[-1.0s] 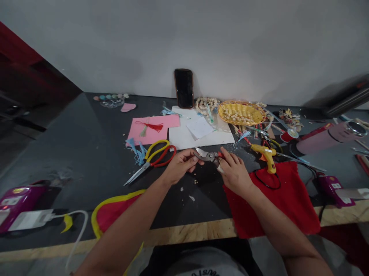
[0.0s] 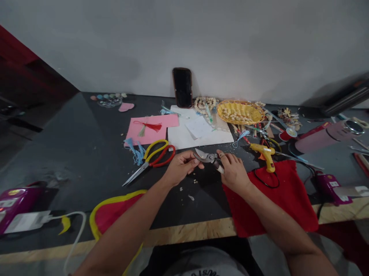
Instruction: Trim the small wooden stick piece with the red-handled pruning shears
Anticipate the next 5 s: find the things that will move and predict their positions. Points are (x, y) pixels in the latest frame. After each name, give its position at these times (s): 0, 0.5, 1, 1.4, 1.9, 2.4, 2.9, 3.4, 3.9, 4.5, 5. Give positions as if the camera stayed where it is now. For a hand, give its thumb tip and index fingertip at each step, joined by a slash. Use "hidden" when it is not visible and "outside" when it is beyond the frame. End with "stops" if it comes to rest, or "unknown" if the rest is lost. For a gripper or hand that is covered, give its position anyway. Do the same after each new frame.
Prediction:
right hand: (221, 167)/(217, 151) (224, 170)/(216, 150) (223, 167)/(217, 153) (225, 170)/(218, 151) (224, 168)/(216, 152) (225, 172)/(215, 156) (221, 169)/(215, 152) (225, 172)/(214, 155) (224, 171)/(216, 151) (224, 168)/(214, 152) (227, 173)/(215, 156)

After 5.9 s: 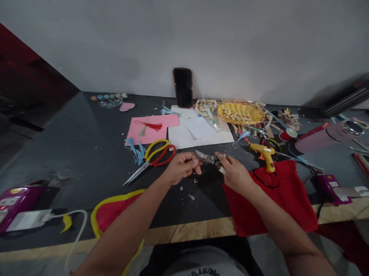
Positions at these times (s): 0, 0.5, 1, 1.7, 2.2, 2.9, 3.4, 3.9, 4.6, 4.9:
red-handled pruning shears: (214, 160) (214, 159) (214, 161) (214, 160) (215, 159) (224, 150) stops
small wooden stick: (196, 159) (196, 157) (196, 159) (195, 159) (197, 158) (191, 153) (185, 150) (187, 152) (192, 153) (199, 161)
left hand: (202, 160)/(199, 166) (202, 159)/(198, 165) (201, 162)/(198, 166) (201, 161)/(199, 169) (203, 160)/(200, 161) (196, 156)/(195, 157) (187, 146)/(189, 150) (189, 149)/(192, 152) (203, 159)/(201, 155) (210, 171)/(206, 165)
right hand: (225, 170)/(216, 154) (224, 170)/(217, 150) (226, 171)/(214, 155) (223, 169)/(216, 150) (226, 170)/(217, 153) (227, 159)/(230, 145) (223, 152)/(221, 146) (196, 122)/(196, 121) (201, 152)/(200, 153) (206, 163)/(204, 165)

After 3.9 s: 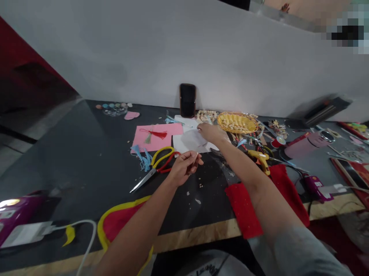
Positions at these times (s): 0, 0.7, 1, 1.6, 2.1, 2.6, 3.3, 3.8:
small wooden stick: (195, 157) (201, 158) (206, 165) (204, 166) (205, 168) (201, 166) (185, 152) (172, 149)
left hand: (198, 154)/(199, 157) (211, 163)/(208, 160) (217, 174)/(212, 169) (216, 173)/(211, 171) (213, 175)/(212, 174) (207, 172)/(207, 171) (194, 151)/(191, 148) (180, 145)/(179, 143)
right hand: (200, 130)/(198, 130) (208, 157)/(207, 158) (212, 167)/(211, 169) (217, 174)/(216, 174) (219, 174)/(218, 177) (222, 166)/(231, 175) (190, 122)/(196, 113) (177, 108)/(197, 101)

